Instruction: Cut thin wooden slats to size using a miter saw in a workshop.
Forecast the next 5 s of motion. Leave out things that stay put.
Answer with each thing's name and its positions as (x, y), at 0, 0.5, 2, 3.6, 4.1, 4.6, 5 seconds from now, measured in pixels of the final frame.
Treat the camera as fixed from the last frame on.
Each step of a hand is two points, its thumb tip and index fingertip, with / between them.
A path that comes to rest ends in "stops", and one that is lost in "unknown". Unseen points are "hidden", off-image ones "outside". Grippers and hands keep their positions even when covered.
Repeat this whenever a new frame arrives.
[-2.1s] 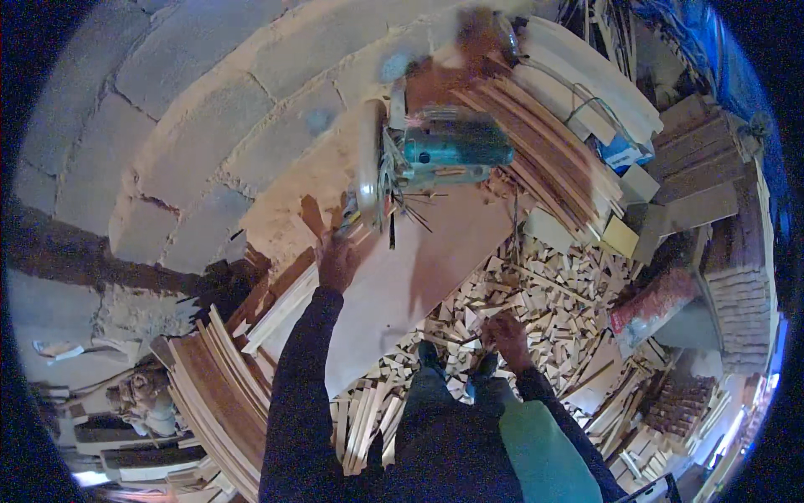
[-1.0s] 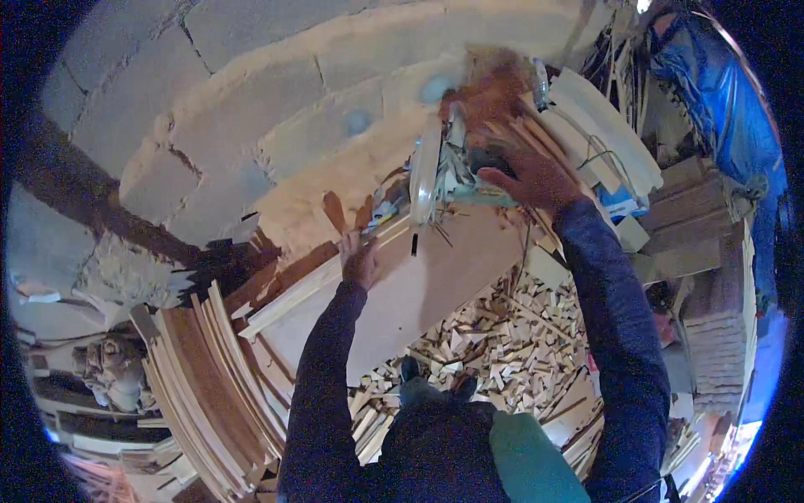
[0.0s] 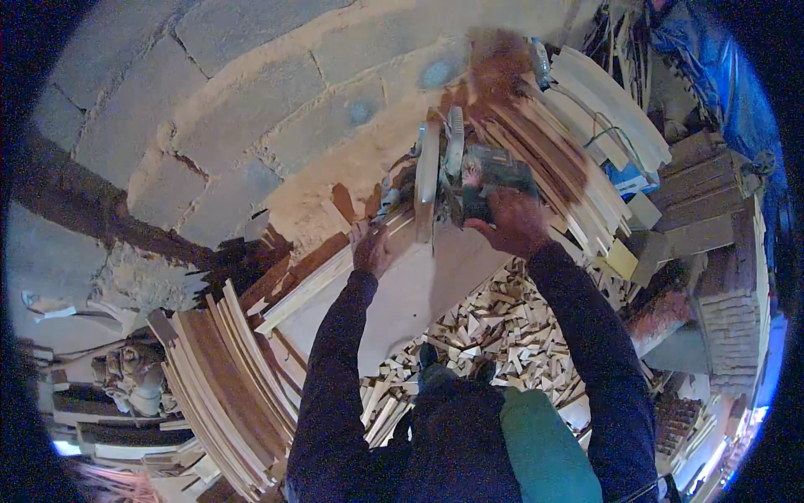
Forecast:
teal miter saw: (484, 180) (478, 156) (465, 146) (483, 156) stops
bunch of thin wooden slats: (333, 270) (330, 269) (321, 270) (560, 176) (559, 165) hidden hidden
left hand: (386, 246)/(386, 228) (383, 244)/(383, 230) (287, 309)/(290, 302) (450, 392)/(449, 389) (438, 429)/(431, 425) (332, 424)/(328, 422) (301, 440)/(290, 441)
right hand: (471, 223)/(489, 190) (498, 157)/(476, 130) (503, 159)/(482, 128) (590, 233)/(591, 222) (552, 207)/(554, 192) (514, 221)/(509, 218) (543, 288)/(541, 286)

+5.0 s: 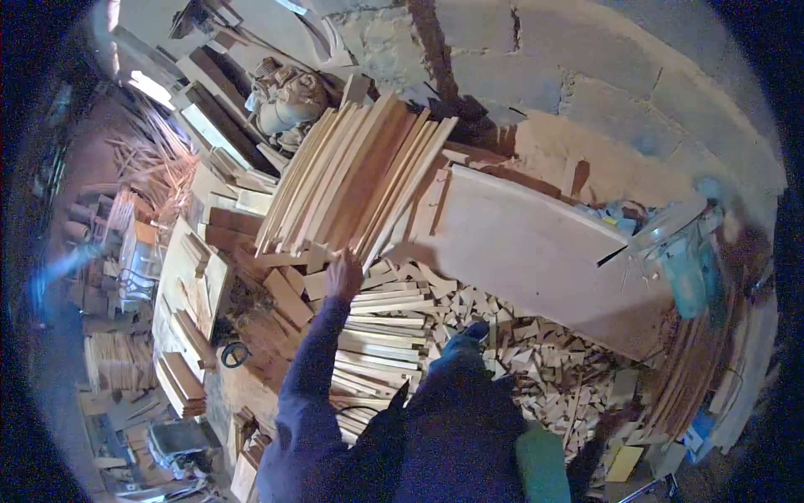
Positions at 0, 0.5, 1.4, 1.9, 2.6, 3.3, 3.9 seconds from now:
bunch of thin wooden slats: (392, 186) (392, 186) (397, 175) (410, 190) (533, 178) (559, 190) (543, 207)
left hand: (356, 259)/(349, 250) (382, 282)/(377, 271) (387, 228)/(376, 214) (404, 238)/(406, 234) (508, 242)/(510, 228) (504, 248)/(510, 248) (509, 258)/(519, 266)
right hand: (586, 401)/(587, 399) (530, 377)/(535, 377) (520, 383)/(524, 378) (516, 333)/(516, 326) (515, 220)/(517, 216) (545, 221)/(536, 212) (531, 215)/(538, 216)

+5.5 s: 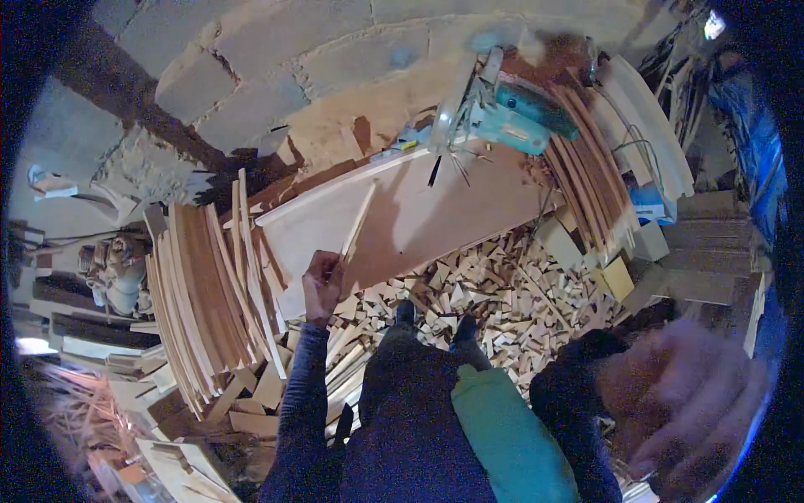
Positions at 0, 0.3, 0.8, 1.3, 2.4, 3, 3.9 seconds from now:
bunch of thin wooden slats: (348, 245) (355, 265) (354, 212) (354, 190) (372, 181) (362, 183) (363, 177)
left hand: (343, 262)/(338, 262) (348, 278)/(348, 268) (373, 205)/(376, 192) (381, 190)/(381, 175) (383, 180)/(381, 175) (376, 180)/(376, 169) (372, 178)/(369, 169)

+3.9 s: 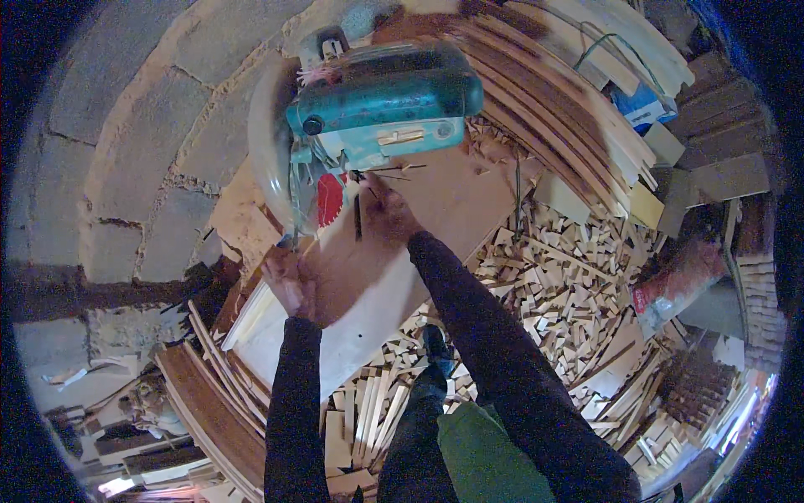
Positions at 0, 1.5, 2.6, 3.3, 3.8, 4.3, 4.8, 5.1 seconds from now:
teal miter saw: (371, 116) (371, 116) (371, 116) (371, 116) (371, 116) (371, 116) (371, 116) (389, 108)
bunch of thin wooden slats: (286, 267) (287, 288) (289, 272) (277, 288) (272, 287) (283, 285) (289, 275) (284, 279)
left hand: (299, 260)/(295, 249) (264, 353)/(253, 354) (243, 348)/(246, 339) (325, 241)/(302, 221) (322, 237)/(304, 222) (333, 228)/(310, 211) (337, 222)/(322, 207) (335, 226)/(314, 207)
right hand: (365, 194)/(362, 171) (384, 204)/(383, 199) (381, 199)/(382, 166) (512, 342)/(510, 331) (506, 342)/(506, 330) (511, 340)/(512, 328) (349, 81)/outside (332, 105)/(339, 70)

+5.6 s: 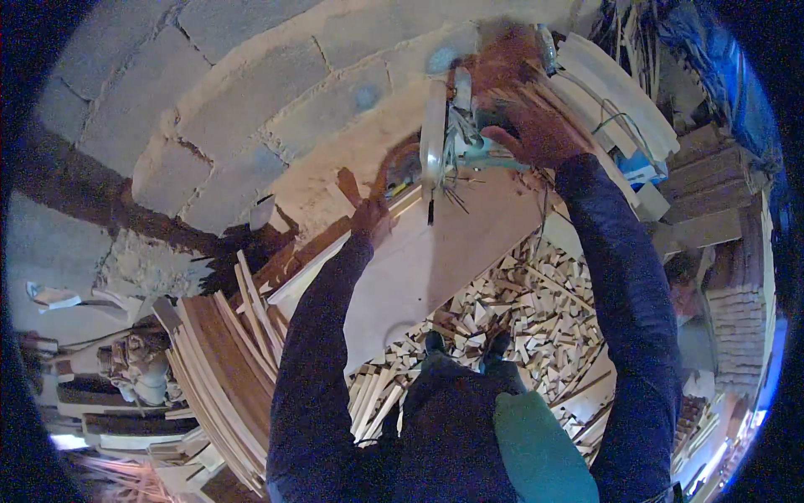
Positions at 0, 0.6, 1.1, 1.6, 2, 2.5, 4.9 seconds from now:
teal miter saw: (487, 138) (494, 162) (510, 147) (513, 132) (496, 132) (493, 125) (490, 122)
bunch of thin wooden slats: (337, 251) (344, 250) (360, 245) (375, 245) (363, 242) (379, 237) hidden
left hand: (397, 214)/(383, 202) (404, 218)/(388, 201) (419, 219)/(406, 202) (409, 236)/(386, 215) (301, 307)/(283, 302) (326, 304)/(309, 290) (554, 204)/(549, 200)
right hand: (489, 132)/(488, 101) (484, 202)/(507, 178) (524, 153)/(511, 126) (524, 129)/(507, 100) (506, 117)/(488, 88) (508, 117)/(488, 86) (562, 311)/(556, 308)

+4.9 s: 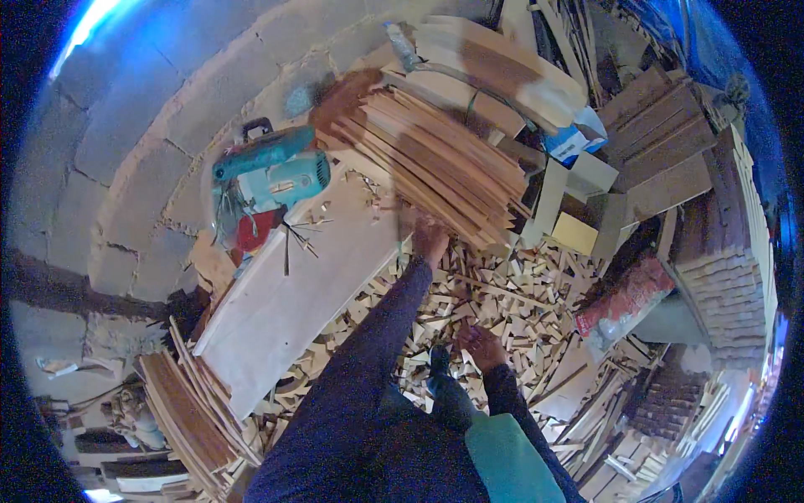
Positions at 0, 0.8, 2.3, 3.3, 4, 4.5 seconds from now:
bunch of thin wooden slats: hidden hidden (173, 388) (273, 355) (291, 358) (295, 352)
left hand: (433, 221)/(430, 217) (275, 404)/(271, 403) (202, 419)/(202, 418) (278, 414)/(271, 409) (282, 406)/(292, 404) (286, 401)/(293, 399)
right hand: (466, 332)/(462, 329) (458, 365)/(455, 358) (308, 375)/(310, 376) (274, 350)/(266, 343) (307, 296)/(306, 290) (311, 293)/(311, 290)

